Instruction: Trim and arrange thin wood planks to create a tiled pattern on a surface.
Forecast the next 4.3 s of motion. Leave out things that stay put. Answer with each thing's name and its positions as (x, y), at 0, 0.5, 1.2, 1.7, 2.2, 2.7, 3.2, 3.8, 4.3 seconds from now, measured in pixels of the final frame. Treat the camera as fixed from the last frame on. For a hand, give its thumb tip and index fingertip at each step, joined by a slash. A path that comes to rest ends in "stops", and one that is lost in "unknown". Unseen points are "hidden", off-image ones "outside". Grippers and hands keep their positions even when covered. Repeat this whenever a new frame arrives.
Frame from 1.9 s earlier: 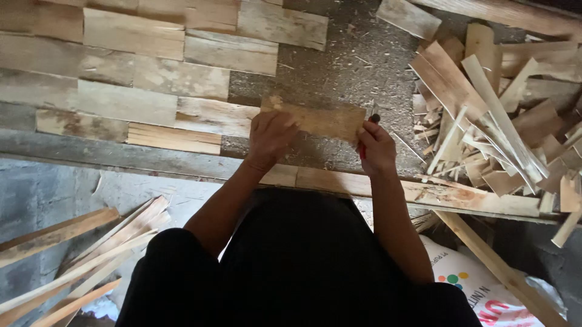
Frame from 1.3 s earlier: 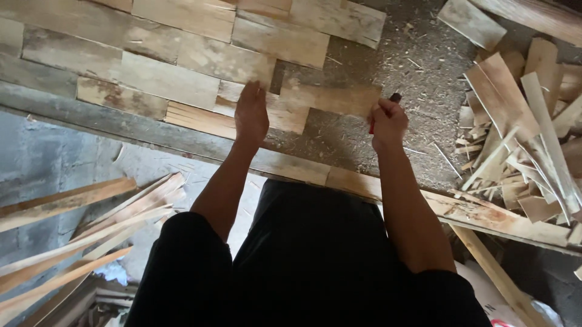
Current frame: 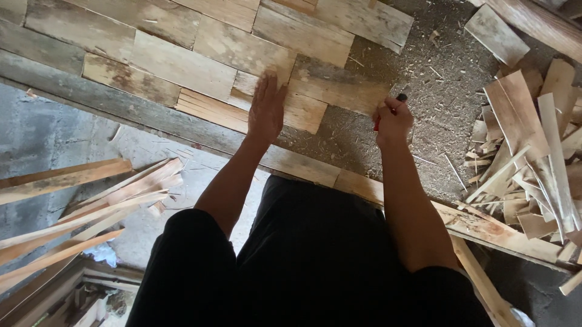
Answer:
red utility knife: (397, 103) (397, 101) (399, 95) (394, 95) (398, 101) (401, 107) (429, 145) (424, 139) (398, 162)
left hand: (281, 101)/(285, 84) (280, 101)/(287, 84) (280, 103)/(287, 86) (280, 103)/(286, 87) (279, 105)/(285, 88) (276, 104)/(284, 86) (278, 106)/(279, 85) (308, 175)/(317, 159) (312, 178)/(318, 156)
right hand: (381, 105)/(384, 99) (380, 105)/(382, 100) (375, 107)/(378, 102) (368, 112)/(375, 103) (373, 114)/(378, 102) (380, 124)/(382, 111) (391, 156)/(411, 144) (406, 152)/(411, 148) (385, 177)/(384, 172)

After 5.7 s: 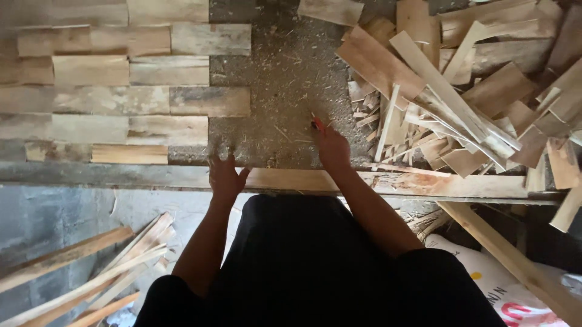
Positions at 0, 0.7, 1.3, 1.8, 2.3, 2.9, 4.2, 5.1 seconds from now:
red utility knife: (316, 123) (480, 92) (406, 79) (446, 83) (548, 76) (468, 53) (418, 33) (416, 95)
tan plank with split end: hidden hidden hidden hidden hidden (423, 42) (388, 42) (425, 53)
bunch of long wood offcuts: (416, 80) (416, 80) (416, 80) (434, 82) (500, 81) (483, 77) stops
left hand: (250, 170)/(231, 151) (342, 172)/(346, 146) (330, 174)/(343, 144) (325, 167)/(341, 147) (325, 169)/(342, 148) (323, 166)/(343, 147) stops
right hand: (324, 143)/(324, 138) (463, 105)/(468, 107) (372, 113)/(409, 77) (422, 106)/(438, 93) (532, 87)/(537, 89) (447, 76)/(454, 64) (405, 53)/(406, 45) (430, 58)/(433, 65)

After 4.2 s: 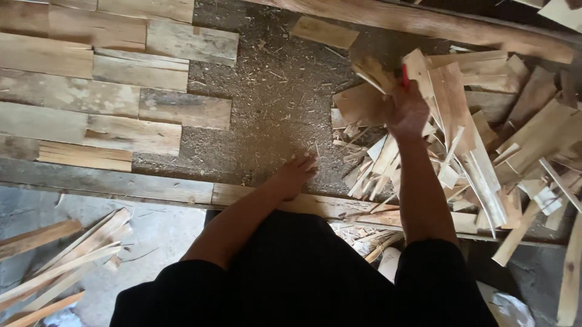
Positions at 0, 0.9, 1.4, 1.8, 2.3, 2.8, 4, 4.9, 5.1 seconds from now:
red utility knife: (405, 77) (398, 137) (354, 152) (324, 132) (317, 149) (315, 155) (311, 163) (328, 145) (339, 137)
tan plank with split end: (375, 77) (409, 96) (342, 118) (304, 115) (297, 120) (287, 133) (280, 145) (284, 123) (292, 121)
left hand: (300, 185)/(316, 170) (301, 186)/(317, 169) (289, 147)/(293, 151) (276, 159)/(279, 158) (274, 162)/(279, 161) (266, 144)/(271, 143) (247, 126)/(253, 127) (282, 138)/(281, 134) (282, 151)/(284, 150)
right hand: (391, 93)/(392, 86) (414, 105)/(417, 112) (359, 127)/(359, 127) (316, 145)/(317, 138) (308, 157)/(308, 152) (307, 168)/(307, 162) (306, 176)/(306, 168) (314, 151)/(316, 155) (325, 143)/(326, 145)

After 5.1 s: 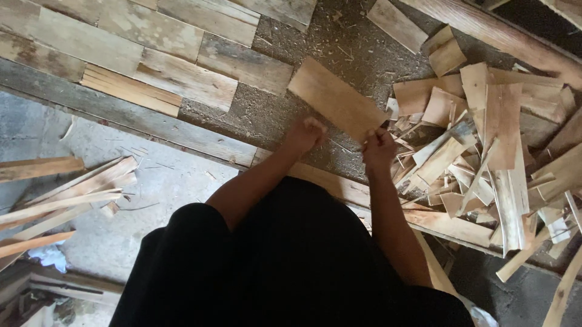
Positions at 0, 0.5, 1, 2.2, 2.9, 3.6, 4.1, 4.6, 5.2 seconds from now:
red utility knife: (384, 127) (391, 111) (387, 110) (390, 109) (395, 121) (363, 145) (362, 108) (351, 109) (348, 81)
tan plank with split end: (337, 100) (342, 101) (340, 102) (337, 101) (343, 105) (330, 95) (325, 91) (325, 94) (323, 97)
left hand: (320, 128)/(322, 127) (308, 140)/(304, 116) (317, 147)/(305, 112) (317, 145)/(305, 112) (321, 139)/(310, 110) (308, 119)/(311, 104) (320, 127)/(324, 93) (316, 122)/(329, 98) (312, 119)/(327, 100)
right hand: (369, 129)/(368, 132) (379, 119)/(379, 122) (374, 118)/(374, 122) (375, 117)/(378, 112) (380, 132)/(381, 130) (349, 153)/(346, 146) (352, 120)/(352, 108) (332, 128)/(338, 119) (340, 99)/(352, 69)

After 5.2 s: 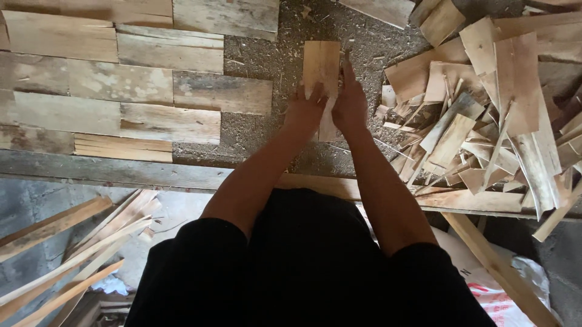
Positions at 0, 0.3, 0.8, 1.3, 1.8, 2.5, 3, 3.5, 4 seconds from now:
right hand: (340, 93)/(347, 55) (344, 81)/(348, 55) (344, 83)/(349, 53) (346, 81)/(349, 54) (345, 72)/(344, 53) (343, 81)/(343, 59) (345, 87)/(347, 61) (343, 82)/(347, 53) (344, 75)/(345, 54)

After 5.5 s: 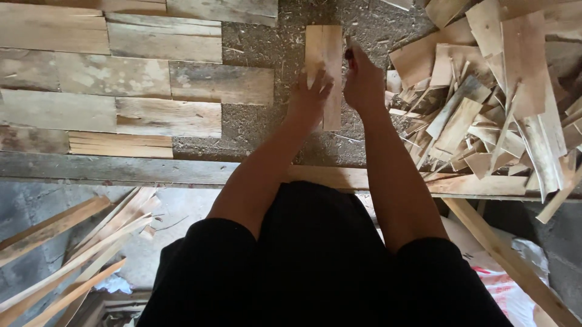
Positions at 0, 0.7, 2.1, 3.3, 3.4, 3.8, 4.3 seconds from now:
red utility knife: (349, 55) (348, 52) (347, 74) (351, 64) stops
left hand: (317, 101)/(330, 79) (320, 100)/(333, 78) (322, 95)/(334, 74) (324, 120)/(335, 77) (324, 121)/(335, 77) (326, 121)/(335, 75) (327, 116)/(336, 76)
right hand: (352, 70)/(349, 47) (353, 60)/(347, 51) (350, 83)/(346, 62) (353, 79)/(356, 52) (353, 77)/(357, 51) (354, 75)/(353, 48) (355, 76)/(350, 54)

